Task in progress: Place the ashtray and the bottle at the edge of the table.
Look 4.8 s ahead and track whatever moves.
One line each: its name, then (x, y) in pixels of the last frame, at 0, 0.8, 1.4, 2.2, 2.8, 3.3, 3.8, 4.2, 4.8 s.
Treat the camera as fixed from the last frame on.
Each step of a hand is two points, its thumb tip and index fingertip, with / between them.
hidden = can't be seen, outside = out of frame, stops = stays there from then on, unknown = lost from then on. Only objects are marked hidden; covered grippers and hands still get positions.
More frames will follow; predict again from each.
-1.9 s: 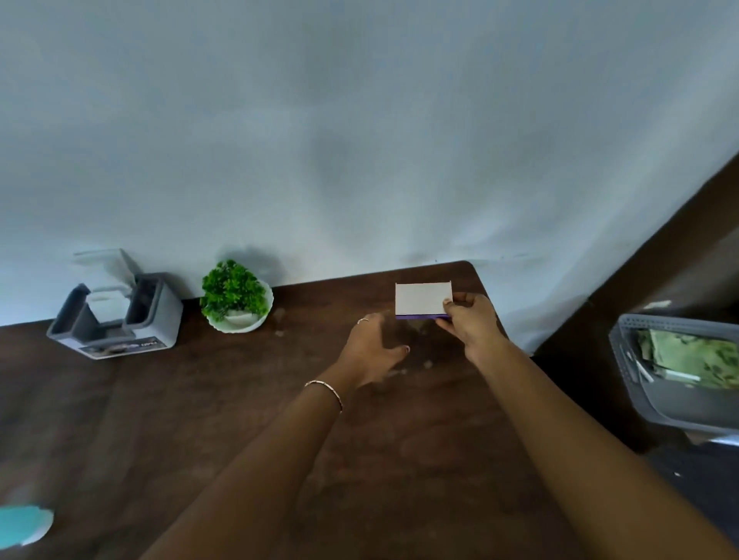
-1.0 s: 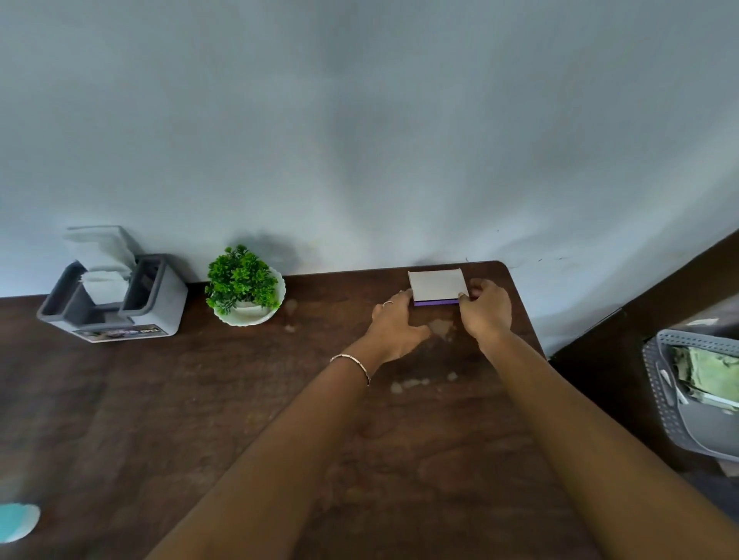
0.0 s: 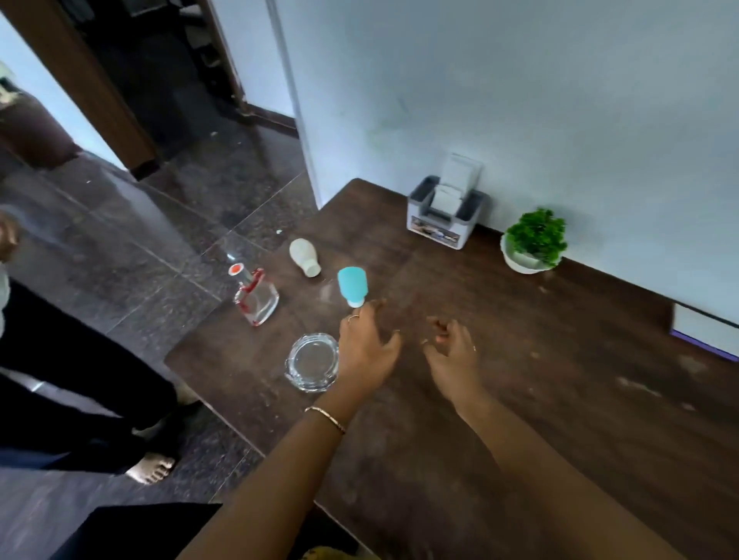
clear glass ashtray: (313, 363) (320, 361) (359, 347) (539, 334) (600, 299) (597, 292) stops
left hand: (396, 334)/(380, 304) (337, 392)/(293, 346) (374, 359)/(353, 347) (518, 310)/(530, 332) (588, 290)/(580, 283) (586, 282)/(579, 276) (605, 284)/(599, 280) (539, 314)/(532, 305) (327, 342)/(326, 334)
right hand: (424, 345)/(426, 323) (332, 369)/(332, 350) (381, 329)/(373, 321) (578, 337)/(571, 335) (631, 311)/(628, 303) (633, 297)/(633, 298) (631, 289)/(653, 293) (568, 316)/(591, 299) (373, 330)/(383, 299)

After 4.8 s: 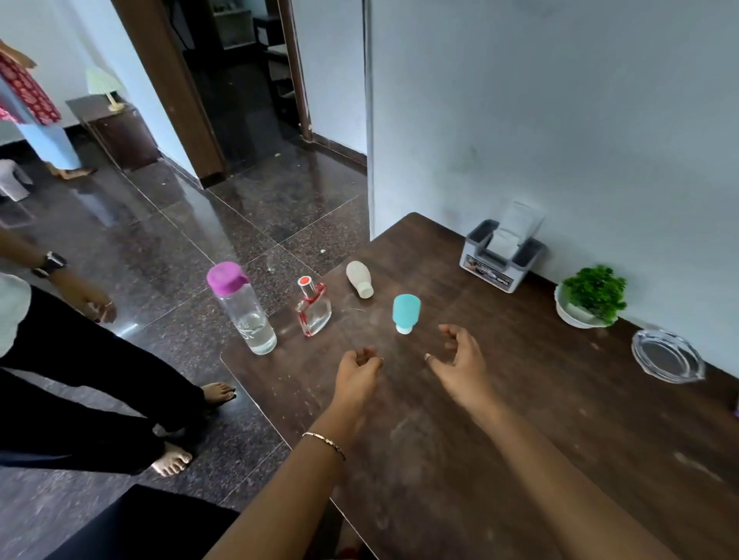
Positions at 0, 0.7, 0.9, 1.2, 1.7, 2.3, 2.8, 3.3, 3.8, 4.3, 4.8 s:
turquoise squeeze bottle: (405, 313) (405, 313) (405, 311) (409, 309) (431, 259) (446, 241) (466, 220) (463, 231) (465, 234) (464, 223) (467, 222)
cream squeeze bottle: (359, 278) (359, 278) (359, 278) (359, 278) (371, 270) (386, 260) (431, 202) (437, 213) stops
left hand: (379, 361)/(378, 353) (320, 325)/(291, 315) (326, 333)/(301, 331) (354, 320)/(339, 316) (371, 272)/(352, 256) (398, 252)/(380, 250) (438, 201)/(430, 190) (441, 213)/(438, 203) (442, 214)/(438, 202) (433, 203)/(431, 178) (366, 249)/(359, 231)
right hand: (425, 357)/(438, 328) (381, 310)/(409, 282) (387, 315)/(401, 297) (390, 311)/(409, 302) (422, 251)/(435, 245) (440, 229)/(452, 223) (468, 203)/(476, 195) (465, 211)/(470, 205) (466, 213)/(471, 204) (454, 206)/(462, 191) (381, 278)/(385, 263)

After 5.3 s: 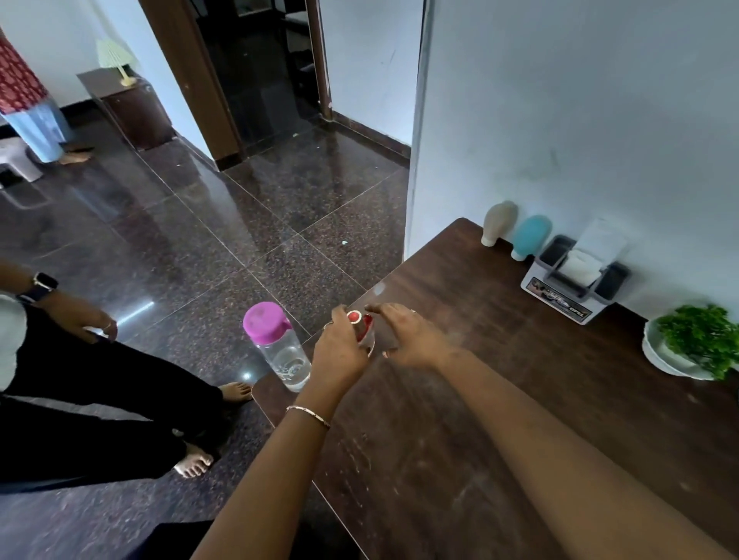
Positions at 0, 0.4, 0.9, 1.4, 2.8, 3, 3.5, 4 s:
glass perfume bottle with red trim: (363, 331) (370, 328) (469, 268) (502, 246) stops
clear water bottle with pink lid: (278, 345) (278, 345) (278, 345) (278, 345) (278, 345) (278, 345) (278, 346) (340, 295)
left hand: (371, 335)/(350, 318) (359, 332)/(361, 316) (461, 268)/(459, 247) (495, 243)/(491, 236) (438, 333)/(428, 311) (371, 393)/(361, 381) (302, 378)/(265, 347) (352, 319)/(344, 295)
right hand: (383, 352)/(369, 307) (378, 336)/(373, 314) (466, 274)/(477, 255) (508, 243)/(515, 235) (448, 303)/(455, 270) (360, 351)/(364, 309) (276, 368)/(291, 317) (333, 312)/(349, 278)

